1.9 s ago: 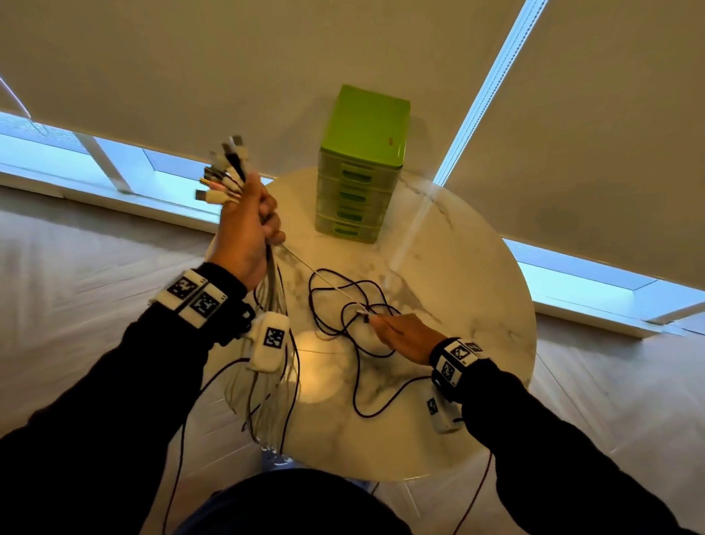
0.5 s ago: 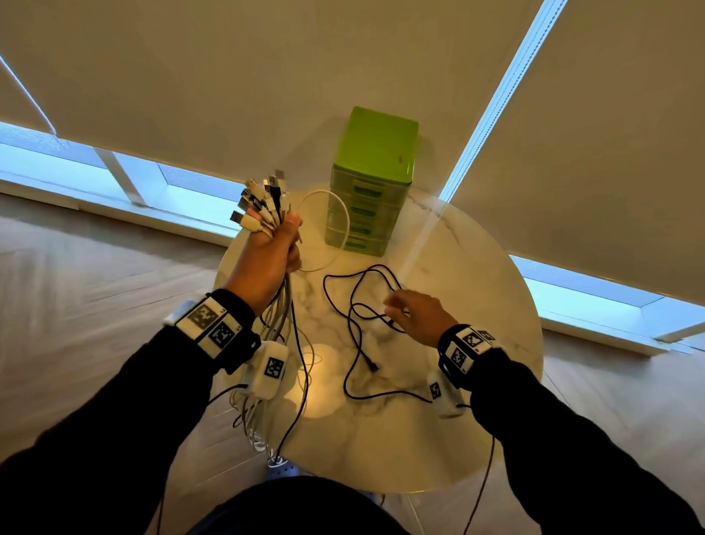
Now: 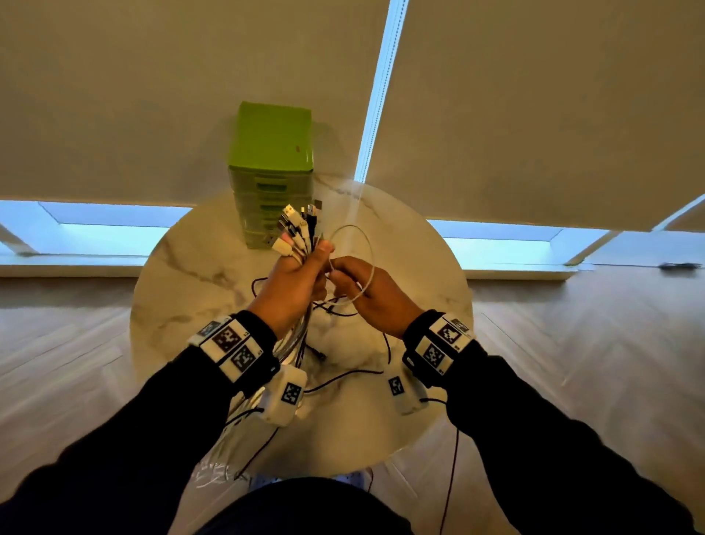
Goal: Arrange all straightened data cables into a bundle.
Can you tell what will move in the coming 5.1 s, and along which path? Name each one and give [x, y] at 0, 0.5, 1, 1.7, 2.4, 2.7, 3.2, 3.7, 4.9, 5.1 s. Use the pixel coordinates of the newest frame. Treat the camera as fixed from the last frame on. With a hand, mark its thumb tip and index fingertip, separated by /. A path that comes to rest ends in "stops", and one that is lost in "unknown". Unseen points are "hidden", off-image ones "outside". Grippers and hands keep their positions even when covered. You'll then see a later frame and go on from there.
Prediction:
bundle of data cables: [303, 265] [413, 275] [489, 337] [504, 318] [499, 314] [551, 330] [609, 369] [658, 400] [498, 335] [428, 317]
left hand: [325, 241]/[327, 263] [441, 244]/[450, 263] [522, 300]/[528, 320] [526, 270]/[541, 291] [548, 273]/[545, 294] [597, 330]/[598, 333] [650, 394]/[663, 352] [582, 395]/[570, 381] [526, 299]/[525, 340] [454, 256]/[440, 286]
right hand: [334, 271]/[325, 273] [507, 345]/[501, 344] [491, 363]/[478, 356] [510, 401]/[516, 345] [502, 350]/[519, 363] [502, 346]/[504, 320] [572, 363]/[570, 372] [674, 385]/[691, 420] [458, 390]/[469, 397] [404, 368]/[431, 390]

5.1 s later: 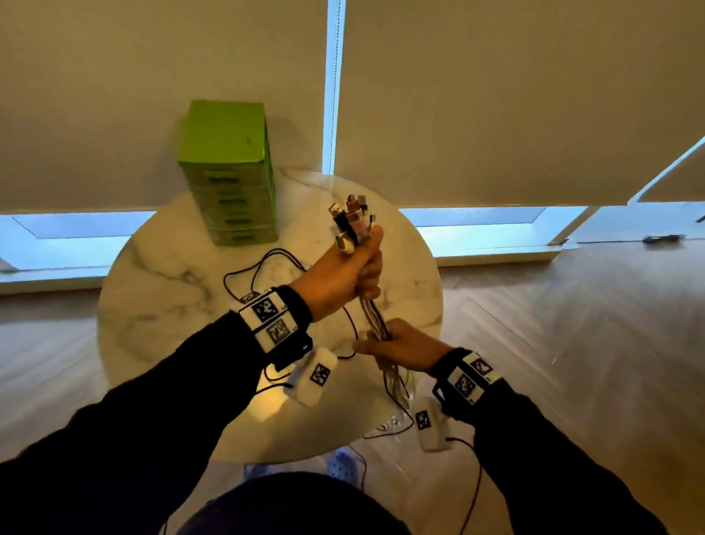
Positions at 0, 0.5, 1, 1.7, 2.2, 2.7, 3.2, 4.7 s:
bundle of data cables: [366, 292] [242, 300] [211, 319] [224, 308] [235, 310] [243, 304] [248, 293] [165, 261]
black data cable: [270, 276] [270, 276] [261, 288] [233, 243] [256, 264] [271, 256] [277, 255] [266, 318]
left hand: [380, 228]/[367, 258] [266, 251]/[227, 263] [226, 268]/[199, 282] [210, 249]/[232, 257] [271, 277]/[271, 277] [252, 255]/[257, 277] [252, 240]/[263, 265] [142, 214]/[164, 236]
right hand: [351, 345]/[379, 365] [254, 382]/[278, 377] [272, 299]/[270, 286] [232, 272]/[233, 289] [257, 252]/[249, 263] [281, 226]/[276, 240] [257, 269]/[255, 271] [240, 297]/[253, 320]

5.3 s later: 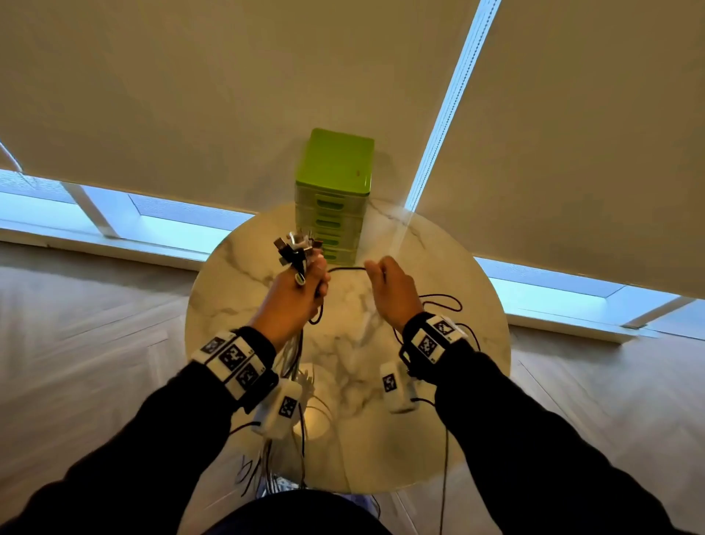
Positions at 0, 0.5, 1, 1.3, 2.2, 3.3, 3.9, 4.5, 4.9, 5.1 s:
bundle of data cables: [297, 281] [269, 277] [250, 250] [284, 269] [260, 246] [198, 239] [279, 266] [214, 238] [282, 260] [280, 258]
black data cable: [369, 271] [321, 294] [365, 315] [322, 339] [334, 315] [318, 310] [324, 289] [298, 272] [307, 249] [308, 241]
left hand: [321, 256]/[327, 276] [274, 236]/[289, 257] [266, 219]/[281, 226] [303, 243]/[315, 265] [276, 232]/[291, 230] [219, 214]/[217, 235] [305, 246]/[311, 262] [224, 214]/[231, 212] [303, 242]/[311, 247] [302, 241]/[308, 245]
right hand: [368, 261]/[375, 280] [318, 294]/[319, 313] [374, 309]/[377, 328] [313, 267]/[309, 278] [371, 264]/[373, 294] [350, 322]/[358, 357] [326, 256]/[335, 281] [354, 323]/[359, 337] [311, 267]/[315, 284] [310, 273]/[314, 294]

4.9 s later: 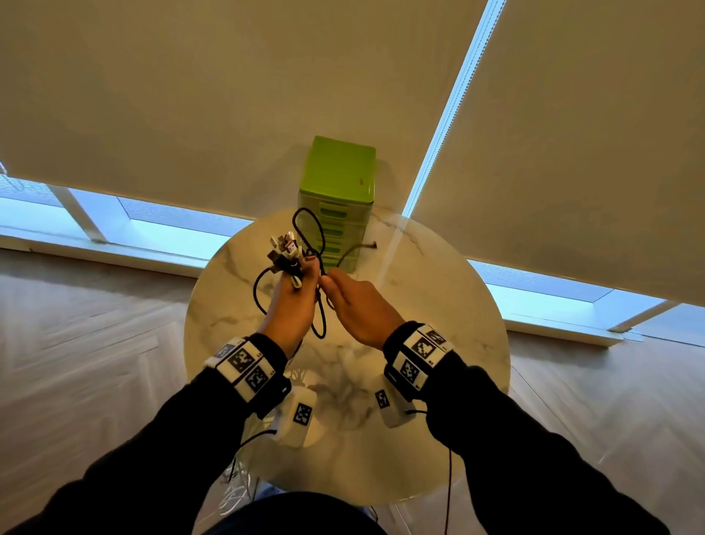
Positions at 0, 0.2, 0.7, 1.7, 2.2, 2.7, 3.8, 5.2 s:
bundle of data cables: [292, 270] [290, 268] [274, 251] [562, 372] [576, 356] [575, 381] [533, 361] [496, 346]
black data cable: [317, 259] [319, 251] [326, 290] [599, 380] [645, 372] [630, 397] [571, 368] [593, 353]
left hand: [315, 253]/[320, 258] [313, 252]/[317, 255] [294, 238]/[298, 237] [608, 371]/[580, 379] [617, 342]/[604, 361] [616, 369]/[599, 386] [554, 329]/[553, 343] [516, 301]/[513, 323]
right hand: [322, 278]/[324, 295] [320, 284]/[324, 305] [394, 332]/[400, 351] [539, 439]/[547, 407] [624, 456]/[612, 459] [605, 398]/[629, 371] [531, 417]/[531, 413] [628, 360]/[612, 372]

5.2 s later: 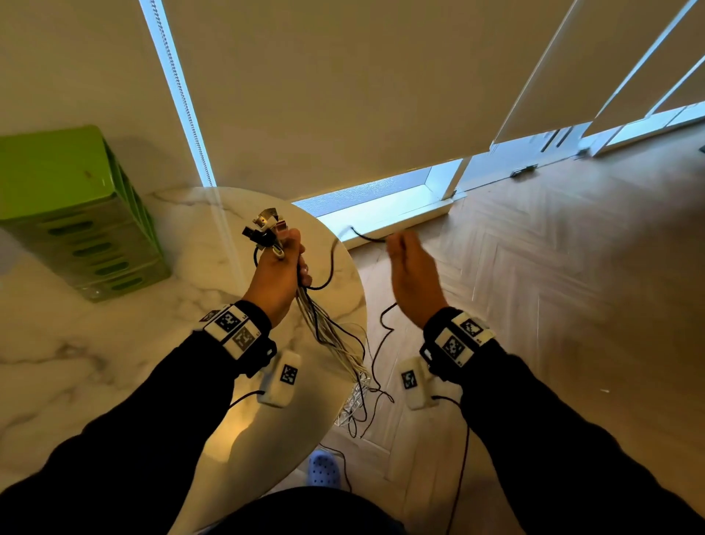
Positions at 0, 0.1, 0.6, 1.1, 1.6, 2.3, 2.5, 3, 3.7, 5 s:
bundle of data cables: [297, 281] [295, 286] [299, 285] [293, 291] [283, 295] [170, 291] [66, 326] outside outside outside
black data cable: [369, 243] [378, 257] [333, 317] [353, 254] [365, 307] hidden hidden hidden hidden hidden
left hand: [294, 230]/[300, 252] [290, 233]/[295, 255] [297, 228]/[307, 256] [301, 234]/[322, 253] [290, 236]/[290, 261] [169, 248]/[194, 247] [77, 276]/[66, 252] outside outside outside
right hand: [392, 235]/[389, 251] [415, 249]/[416, 261] [315, 302]/[318, 294] [364, 250]/[364, 264] [395, 324]/[406, 321] [158, 316]/[148, 299] [61, 353]/[48, 342] outside outside outside

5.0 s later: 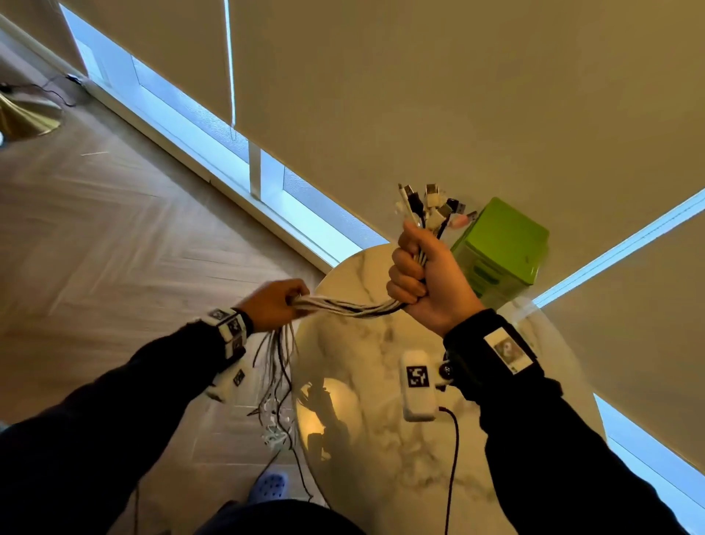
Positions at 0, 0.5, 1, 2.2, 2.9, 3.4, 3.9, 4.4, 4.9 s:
bundle of data cables: [397, 292] [418, 310] [508, 329] [446, 381] [404, 314] [434, 324] [502, 323] [537, 324] [490, 348]
left hand: [314, 311]/[305, 307] [331, 381]/[323, 367] [449, 377]/[438, 376] [431, 403]/[420, 389] [379, 296]/[393, 297] [424, 299]/[444, 306] [442, 396]/[451, 373] [428, 394]/[413, 390] [464, 347]/[456, 342]
right hand: [405, 225]/[417, 254] [419, 243]/[438, 272] [499, 276]/[509, 285] [435, 382]/[434, 398] [394, 317]/[392, 326] [405, 349]/[407, 349] [474, 321]/[464, 329] [522, 302]/[521, 325] [460, 359]/[479, 365]

